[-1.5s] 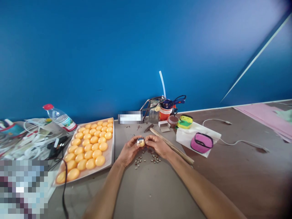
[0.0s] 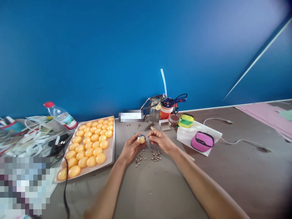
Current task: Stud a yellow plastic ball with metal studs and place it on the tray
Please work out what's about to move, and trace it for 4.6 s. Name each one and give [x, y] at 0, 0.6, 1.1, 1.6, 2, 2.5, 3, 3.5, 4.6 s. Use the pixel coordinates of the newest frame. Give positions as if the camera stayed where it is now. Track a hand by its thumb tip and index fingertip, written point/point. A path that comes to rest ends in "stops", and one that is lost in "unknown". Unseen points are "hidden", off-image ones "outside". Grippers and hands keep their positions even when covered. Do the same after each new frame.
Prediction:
left hand: [140, 140]/[142, 134] [137, 138]/[138, 132] [138, 138]/[139, 132] [140, 140]/[141, 134] [142, 141]/[143, 135] [143, 143]/[143, 136] [143, 143]/[144, 135] [136, 137]/[136, 132] [140, 140]/[140, 134]
right hand: [149, 137]/[149, 137] [155, 147]/[149, 148] [152, 137]/[151, 138] [149, 137]/[147, 136] [146, 140]/[147, 140] [146, 141]/[147, 142] [146, 140]/[148, 141] [149, 144]/[145, 144] [146, 140]/[146, 138]

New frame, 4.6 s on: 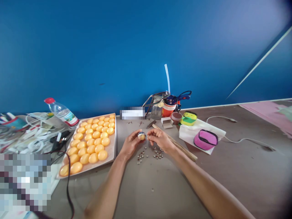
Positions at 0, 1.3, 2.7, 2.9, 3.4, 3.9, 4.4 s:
right hand: [148, 137]/[148, 135] [148, 139]/[148, 139] [148, 140]/[149, 140] [148, 140]/[149, 140] [148, 139]/[150, 139] [153, 140]/[151, 140] [159, 149]/[153, 151]

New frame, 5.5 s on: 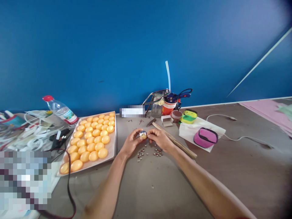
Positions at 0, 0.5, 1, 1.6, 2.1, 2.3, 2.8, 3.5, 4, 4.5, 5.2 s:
right hand: [148, 135]/[147, 136] [148, 137]/[150, 137] [151, 132]/[151, 133] [156, 141]/[152, 141] [158, 144]/[154, 146] [156, 141]/[153, 144] [152, 145]/[148, 146] [150, 132]/[148, 133] [148, 134]/[149, 135] [147, 136]/[147, 136] [147, 137]/[147, 138]

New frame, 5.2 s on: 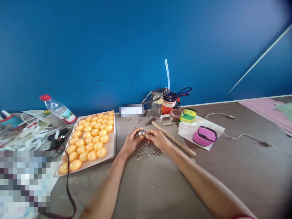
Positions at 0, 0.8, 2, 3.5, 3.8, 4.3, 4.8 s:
yellow plastic ball with metal studs: [142, 133] [142, 134] [137, 131] [136, 129] [135, 130] [135, 129] [137, 131]
hammer with wooden handle: [171, 137] [171, 137] [170, 137] [157, 132] [156, 136] [166, 138] [170, 141]
left hand: [144, 136]/[143, 130] [145, 136]/[143, 130] [135, 129]/[138, 126] [137, 132]/[135, 126] [137, 132]/[135, 126] [136, 131]/[135, 127] [139, 132]/[137, 127]
right hand: [147, 136]/[146, 138] [146, 135]/[147, 136] [160, 132]/[160, 127] [154, 129]/[155, 133] [153, 131]/[153, 134] [158, 133]/[158, 131] [147, 145]/[145, 147]

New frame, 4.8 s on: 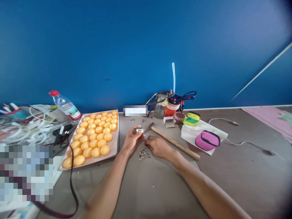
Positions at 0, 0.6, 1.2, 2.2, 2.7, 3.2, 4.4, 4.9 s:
yellow plastic ball with metal studs: [140, 131] [142, 131] [145, 132] [146, 134] [146, 134] [144, 132] [140, 130] [141, 131]
left hand: [142, 132]/[140, 127] [144, 133]/[143, 126] [146, 136]/[146, 128] [147, 137]/[147, 129] [148, 137]/[148, 130] [145, 134]/[144, 128] [143, 132]/[140, 126] [143, 132]/[141, 126]
right hand: [149, 145]/[147, 147] [153, 132]/[151, 131] [151, 134]/[150, 134] [150, 135]/[150, 136] [151, 136]/[151, 136] [154, 131]/[153, 131] [148, 148]/[147, 151] [152, 139]/[150, 138]

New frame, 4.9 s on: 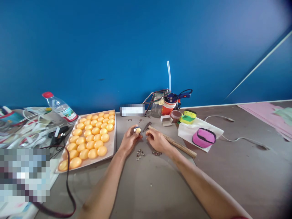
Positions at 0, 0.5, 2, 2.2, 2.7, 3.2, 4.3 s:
yellow plastic ball with metal studs: [138, 131] [140, 131] [143, 134] [143, 134] [144, 134] [142, 133] [138, 130]
left hand: [139, 132]/[137, 126] [142, 135]/[140, 127] [145, 138]/[143, 130] [145, 138]/[143, 130] [145, 139]/[144, 131] [144, 136]/[142, 129] [140, 132]/[139, 128]
right hand: [149, 138]/[147, 138] [148, 133]/[148, 132] [147, 135]/[147, 135] [147, 135]/[148, 135] [148, 136]/[148, 136] [148, 133]/[148, 134] [146, 142]/[144, 143]

